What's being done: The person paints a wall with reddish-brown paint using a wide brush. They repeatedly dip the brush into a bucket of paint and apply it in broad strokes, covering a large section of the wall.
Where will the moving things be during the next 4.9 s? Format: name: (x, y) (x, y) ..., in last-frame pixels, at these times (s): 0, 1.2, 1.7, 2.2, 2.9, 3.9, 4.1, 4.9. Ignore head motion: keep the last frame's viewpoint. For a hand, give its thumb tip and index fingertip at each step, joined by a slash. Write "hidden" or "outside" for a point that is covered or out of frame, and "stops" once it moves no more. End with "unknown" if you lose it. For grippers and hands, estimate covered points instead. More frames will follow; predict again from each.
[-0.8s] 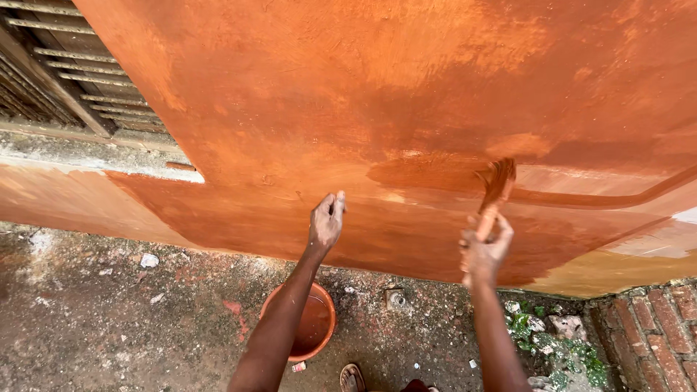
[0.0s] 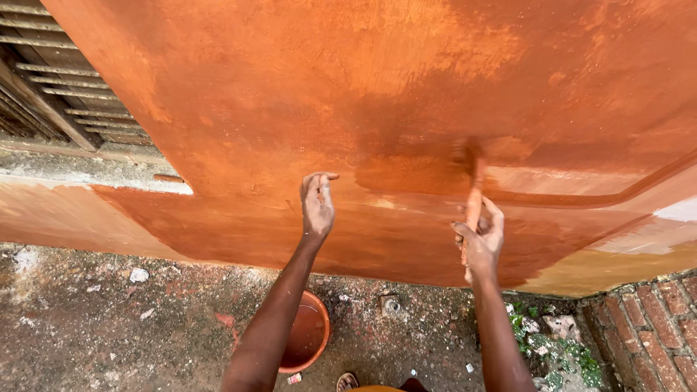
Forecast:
wide paint brush: (474, 198) (545, 222) (507, 224) (602, 229) (599, 225) (543, 234) (619, 242) (594, 244)
left hand: (326, 179)/(336, 177) (415, 186)/(422, 189) (463, 208)/(467, 210) (488, 213)/(493, 214) (477, 206)/(484, 207) (482, 225)/(487, 228) (464, 223)/(470, 226) (442, 224)/(449, 226)
right hand: (454, 224)/(480, 198) (535, 249)/(551, 231) (507, 253)/(516, 226) (577, 248)/(601, 232) (581, 242)/(602, 227) (555, 258)/(556, 246) (597, 256)/(614, 248) (579, 259)/(585, 256)

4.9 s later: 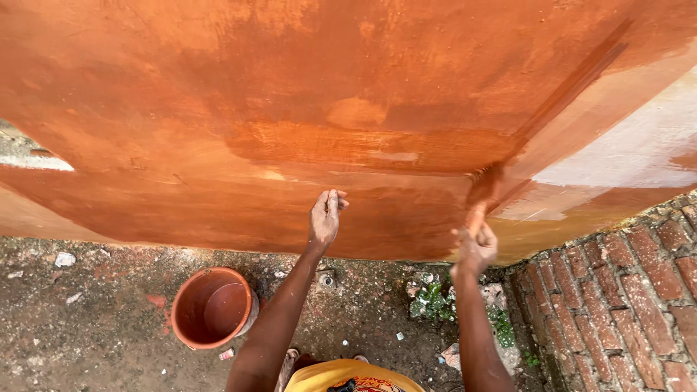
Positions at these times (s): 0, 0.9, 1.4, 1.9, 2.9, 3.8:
wide paint brush: (478, 207) (395, 200) (417, 204) (309, 199) (336, 197) (337, 181)
left hand: (333, 193)/(343, 195) (304, 201)/(312, 202) (298, 212)/(304, 210) (319, 216)/(320, 223) (319, 208)/(316, 186) (336, 202)/(331, 183)
right hand: (463, 221)/(473, 219) (387, 219)/(399, 211) (405, 216)/(420, 214) (300, 241)/(313, 217) (303, 247)/(306, 241) (334, 193)/(342, 199)

